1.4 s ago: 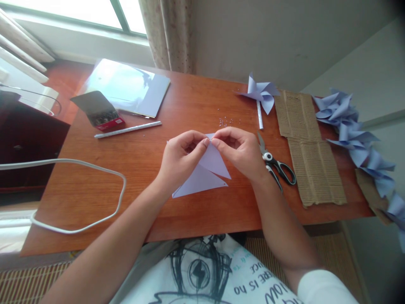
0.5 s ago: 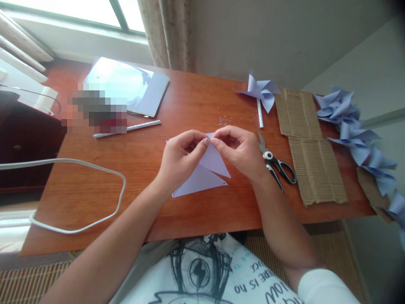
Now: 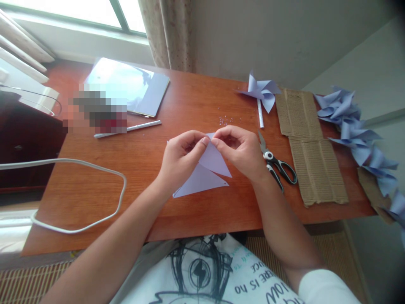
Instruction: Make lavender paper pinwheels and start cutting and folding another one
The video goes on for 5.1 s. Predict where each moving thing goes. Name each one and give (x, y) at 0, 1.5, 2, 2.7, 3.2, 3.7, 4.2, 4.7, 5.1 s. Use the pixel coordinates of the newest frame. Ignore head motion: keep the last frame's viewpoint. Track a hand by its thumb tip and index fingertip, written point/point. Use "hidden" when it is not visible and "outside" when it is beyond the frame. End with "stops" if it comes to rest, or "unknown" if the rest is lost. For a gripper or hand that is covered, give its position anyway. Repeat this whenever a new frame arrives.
lavender paper square with diagonal cuts: (199, 165) (199, 166) (199, 169) (201, 165) (203, 166) (208, 165) (206, 163) (204, 163) (202, 167)
left hand: (212, 141)/(211, 146) (208, 144)/(211, 146) (208, 145)/(211, 146) (208, 142)/(208, 144) (204, 142)/(205, 146) (211, 141)/(209, 141) (203, 139)/(206, 140) (203, 138)/(204, 141) (210, 144)/(210, 147)
right hand: (212, 141)/(214, 143) (213, 141)/(214, 144) (215, 142)/(214, 149) (212, 142)/(210, 145) (211, 141)/(208, 146) (214, 138)/(211, 140) (210, 142)/(203, 136) (210, 142)/(201, 138) (212, 140)/(212, 141)

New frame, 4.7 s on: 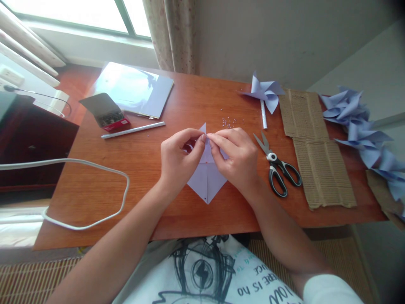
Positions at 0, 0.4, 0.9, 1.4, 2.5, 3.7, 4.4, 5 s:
black and white scissors: (272, 158) (272, 158) (272, 158) hidden (251, 157) (239, 159) stops
left hand: (206, 138)/(207, 142) (213, 144)/(213, 148) (217, 145)/(215, 146) (218, 145)/(213, 147) (217, 149)/(219, 149) (221, 154)/(223, 154) (221, 154)/(223, 155) (223, 153)/(225, 151)
right hand: (213, 143)/(204, 139) (215, 141)/(215, 142) (215, 141)/(217, 143) (238, 139)/(236, 136) (247, 187)/(251, 157) (244, 175)/(245, 152) (244, 174)/(243, 154) (241, 174)/(242, 154)

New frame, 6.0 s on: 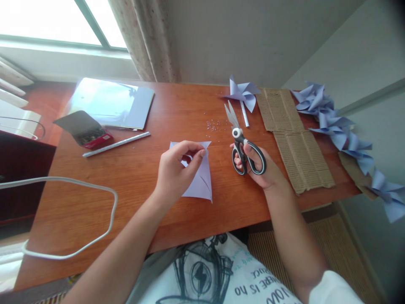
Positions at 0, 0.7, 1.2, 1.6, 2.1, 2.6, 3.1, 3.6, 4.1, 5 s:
lavender paper square with diagonal cuts: (196, 171) (196, 172) (197, 172) (196, 173) (192, 173) (194, 178) (195, 179) (202, 167) (208, 167) (212, 164)
black and white scissors: (238, 134) (255, 142) (256, 151) (253, 153) stops
left hand: (204, 152)/(204, 154) (204, 153)/(204, 154) (204, 153)/(204, 155) (204, 153)/(204, 155) (202, 151)/(201, 152) (203, 156)/(205, 154) (206, 157)/(207, 158) (183, 141)/(178, 130) (183, 139)/(174, 129) (191, 143)/(186, 141)
right hand: (244, 144)/(233, 149) (253, 160)/(257, 148) (262, 167)/(264, 154) (259, 166)/(263, 155) (207, 156)/(203, 153) (208, 155)/(207, 157) (210, 155)/(211, 158) (223, 148)/(225, 149) (229, 144)/(230, 144) (239, 142)/(238, 144)

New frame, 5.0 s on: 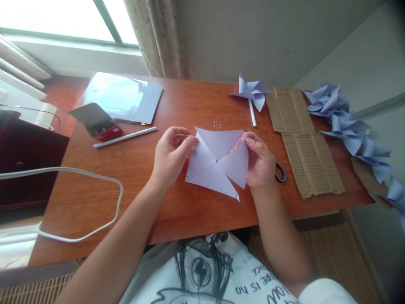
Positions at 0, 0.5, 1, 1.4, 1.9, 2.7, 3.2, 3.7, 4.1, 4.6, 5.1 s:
lavender paper square with diagonal cuts: (216, 160) (216, 162) (208, 161) (193, 157) (195, 163) (196, 169) (184, 150) (189, 150) (188, 152) (194, 171) (194, 172)
left hand: (196, 139)/(191, 136) (200, 138)/(193, 131) (196, 137)/(187, 137) (185, 131)/(182, 130) (193, 138)/(192, 137) (201, 143)/(200, 143) (170, 125)/(164, 125) (173, 126)/(168, 125) (177, 128)/(174, 126) (203, 147)/(206, 146) (206, 146)/(207, 146)
right hand: (245, 140)/(244, 142) (245, 141)/(244, 144) (237, 141)/(237, 141) (229, 143)/(229, 142) (234, 135)/(232, 133) (211, 134)/(208, 136) (223, 124)/(219, 138) (215, 128)/(216, 143) (239, 113)/(225, 132) (210, 139)/(209, 136) (209, 143)/(206, 146)

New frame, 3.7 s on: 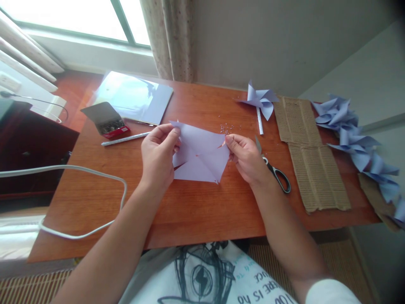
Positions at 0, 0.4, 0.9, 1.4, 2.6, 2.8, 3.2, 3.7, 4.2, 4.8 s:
lavender paper square with diagonal cuts: (197, 155) (196, 157) (200, 177) stops
left hand: (183, 131)/(178, 129) (187, 132)/(183, 131) (210, 153)/(213, 152) (214, 153)/(215, 152) (216, 151)/(215, 154) (215, 152)/(215, 154) (216, 151)/(215, 155) (216, 151)/(215, 154) (217, 153)/(216, 153) (215, 156)/(217, 157)
right hand: (225, 136)/(224, 150) (250, 122)/(233, 139) (219, 147)/(218, 142) (217, 150)/(214, 153) (215, 148)/(216, 150) (213, 150)/(215, 150) (214, 151)/(216, 150) (215, 149)/(216, 151) (214, 150)/(218, 152) (217, 147)/(217, 153)

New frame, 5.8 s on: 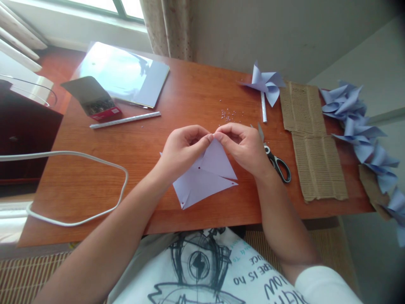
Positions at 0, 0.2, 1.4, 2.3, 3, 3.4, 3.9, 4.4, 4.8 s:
left hand: (216, 136)/(213, 145) (217, 137)/(213, 145) (216, 138)/(212, 145) (214, 139)/(213, 143) (211, 140)/(213, 142) (211, 141)/(214, 142) (211, 138)/(212, 139) stops

